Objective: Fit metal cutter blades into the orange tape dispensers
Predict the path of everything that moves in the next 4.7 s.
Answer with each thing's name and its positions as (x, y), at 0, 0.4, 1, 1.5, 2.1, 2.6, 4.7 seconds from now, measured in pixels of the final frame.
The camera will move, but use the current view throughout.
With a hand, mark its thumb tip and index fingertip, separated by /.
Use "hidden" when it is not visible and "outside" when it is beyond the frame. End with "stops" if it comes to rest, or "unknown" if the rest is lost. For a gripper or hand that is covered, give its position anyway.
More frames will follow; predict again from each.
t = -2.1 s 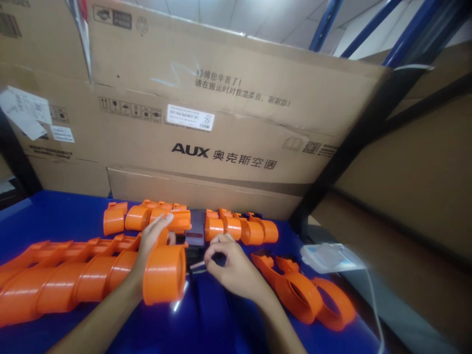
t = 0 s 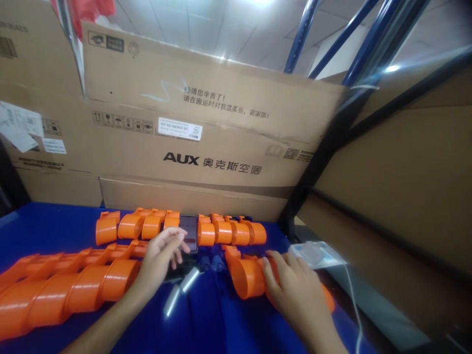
orange tape dispenser: (273, 282) (275, 285) (269, 252) (178, 248) (181, 269) (181, 280) (169, 281)
glossy black blade cover: hidden hidden (261, 229) (180, 214) (186, 219) (187, 224) (182, 226)
left hand: (183, 233)/(186, 233) (186, 236)/(190, 237) (191, 241)/(194, 244) (179, 228)/(182, 227) (181, 231)/(183, 225) (185, 234)/(182, 219) (177, 232)/(177, 225)
right hand: (264, 260)/(265, 258) (269, 267)/(267, 264) (270, 245)/(266, 246) (183, 248)/(180, 242) (198, 236)/(198, 243) (198, 244)/(198, 252) (204, 250)/(200, 247)

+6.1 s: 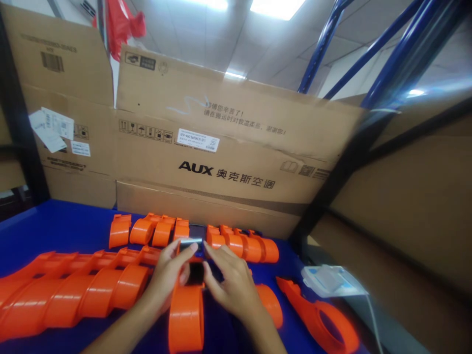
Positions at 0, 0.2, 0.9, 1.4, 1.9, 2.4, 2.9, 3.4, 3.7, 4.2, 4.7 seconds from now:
orange tape dispenser: (186, 307) (193, 309) (188, 315) (189, 314) (189, 316) (187, 320) (188, 319) (199, 312) (174, 300) (147, 273) (159, 282)
metal cutter blade: hidden hidden hidden hidden hidden hidden hidden hidden hidden (166, 215) (177, 219)
blue plastic side clip: (204, 247) (205, 248) (213, 262) (213, 261) (239, 251) (231, 270) hidden hidden hidden hidden hidden
glossy black blade cover: (191, 243) (193, 245) (196, 252) (195, 252) (194, 251) (199, 258) (199, 260) (206, 250) (203, 244) (203, 262) hidden
left hand: (196, 244)/(195, 248) (201, 245)/(199, 247) (207, 257)/(204, 254) (204, 246)/(203, 244) (206, 259)/(202, 252) (210, 268)/(207, 258) (211, 269)/(208, 258) (205, 264)/(203, 244) (196, 246)/(195, 240) (158, 223)/(165, 228) (169, 229)/(170, 239)
right hand: (208, 263)/(202, 243) (212, 262)/(204, 244) (220, 262)/(209, 250) (216, 262)/(209, 262) (238, 252)/(233, 252) (231, 271)/(224, 269) (223, 256)/(217, 248) (215, 258)/(210, 247) (215, 255)/(211, 242) (204, 262)/(202, 255) (193, 257)/(190, 260)

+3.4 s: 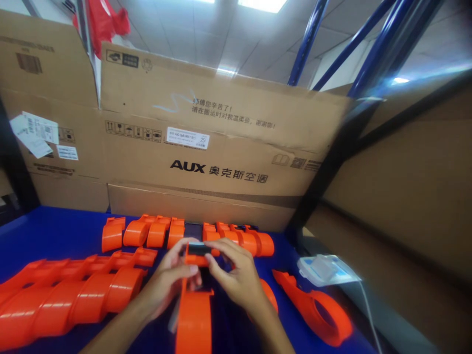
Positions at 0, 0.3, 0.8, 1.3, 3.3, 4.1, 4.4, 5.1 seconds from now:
orange tape dispenser: (193, 310) (169, 300) (141, 274) (151, 282) (161, 284) (187, 270) (254, 275) (255, 298)
metal cutter blade: hidden hidden (158, 215) (169, 218) (188, 262) hidden hidden hidden
glossy black blade cover: (199, 248) (196, 242) (197, 260) hidden hidden hidden hidden hidden
left hand: (199, 262)/(197, 242) (189, 244)/(190, 239) (150, 223)/(158, 228) (161, 229)/(162, 239) (168, 232)/(167, 232) (177, 235)/(167, 223) (178, 234)/(178, 228) (180, 238)/(180, 233)
right hand: (208, 255)/(203, 244) (209, 252)/(204, 239) (199, 259)/(196, 252) (186, 256)/(184, 258) (199, 269)/(190, 268) (188, 296)/(192, 253) (255, 272)/(248, 250) (274, 290)/(274, 289)

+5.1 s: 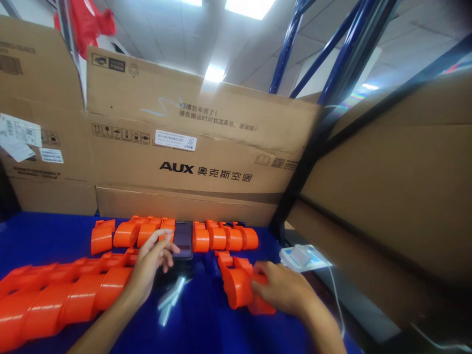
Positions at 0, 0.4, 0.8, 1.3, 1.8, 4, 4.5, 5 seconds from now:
orange tape dispenser: (234, 237) (234, 237) (230, 240) (235, 222) (173, 254) hidden hidden (140, 281)
glossy black blade cover: hidden hidden hidden hidden (174, 214) hidden hidden (157, 220)
right hand: (256, 277)/(257, 277) (238, 250)/(231, 224) (233, 247)/(229, 232) (239, 234)/(236, 213) (186, 274)/(172, 233) (197, 251)/(190, 242) (170, 274)/(163, 266) (179, 248)/(173, 243)

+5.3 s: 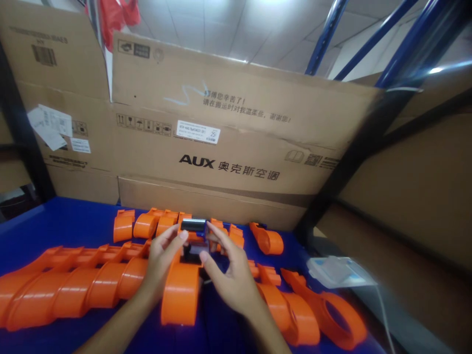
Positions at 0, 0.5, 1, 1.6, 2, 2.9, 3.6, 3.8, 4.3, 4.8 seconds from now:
orange tape dispenser: (181, 285) (192, 298) (199, 298) (193, 303) (196, 300) (193, 312) (187, 307) (188, 307) (190, 311) (200, 311)
blue plastic side clip: (206, 232) (207, 240) (208, 241) (210, 242) (212, 245) (217, 253) (232, 238) (236, 250) hidden hidden
glossy black blade cover: (193, 225) (194, 238) (202, 236) (198, 239) (196, 237) (201, 250) (195, 242) (195, 241) (199, 247) (204, 244)
left hand: (188, 230)/(189, 230) (200, 239)/(199, 246) (205, 242)/(203, 238) (202, 241)/(200, 248) (200, 238)/(201, 240) (211, 257)/(207, 248) (205, 247)/(204, 241) (205, 247)/(203, 240) (210, 254)/(207, 248) (202, 252)/(205, 231)
right hand: (205, 250)/(208, 222) (207, 253)/(205, 232) (213, 250)/(211, 229) (210, 254)/(206, 233) (212, 254)/(206, 227) (223, 254)/(210, 241) (234, 239)/(231, 246) (238, 248)/(237, 254) (230, 246)/(221, 237) (217, 251)/(209, 241)

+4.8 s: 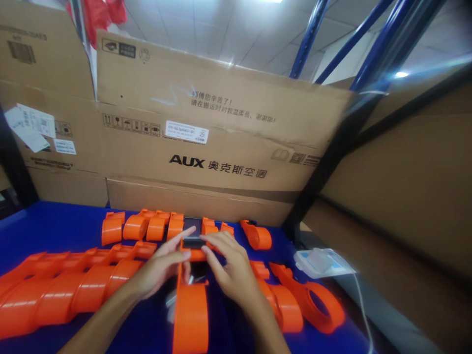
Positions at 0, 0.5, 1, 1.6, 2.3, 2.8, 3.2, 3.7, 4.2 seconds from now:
orange tape dispenser: (190, 308) (131, 261) (159, 279) (179, 308) (144, 277) (158, 277) (183, 253) (250, 228) (244, 241)
metal cutter blade: hidden (156, 215) (174, 220) (197, 238) (208, 239) hidden hidden hidden hidden
glossy black blade cover: (194, 242) (192, 253) hidden hidden hidden hidden hidden hidden hidden
left hand: (192, 250)/(196, 230) (153, 211)/(161, 221) (171, 222)/(172, 228) (193, 247)/(190, 238) (156, 219)/(162, 222) (164, 222)/(167, 220) (164, 222)/(159, 215) (176, 229)/(178, 223) (179, 232)/(182, 229)
right hand: (206, 248)/(198, 239) (193, 254)/(190, 248) (207, 239)/(200, 237) (205, 240)/(202, 240) (213, 240)/(211, 242) (199, 257)/(188, 252) (188, 283)/(191, 237) (253, 229)/(256, 219) (245, 234)/(249, 226)

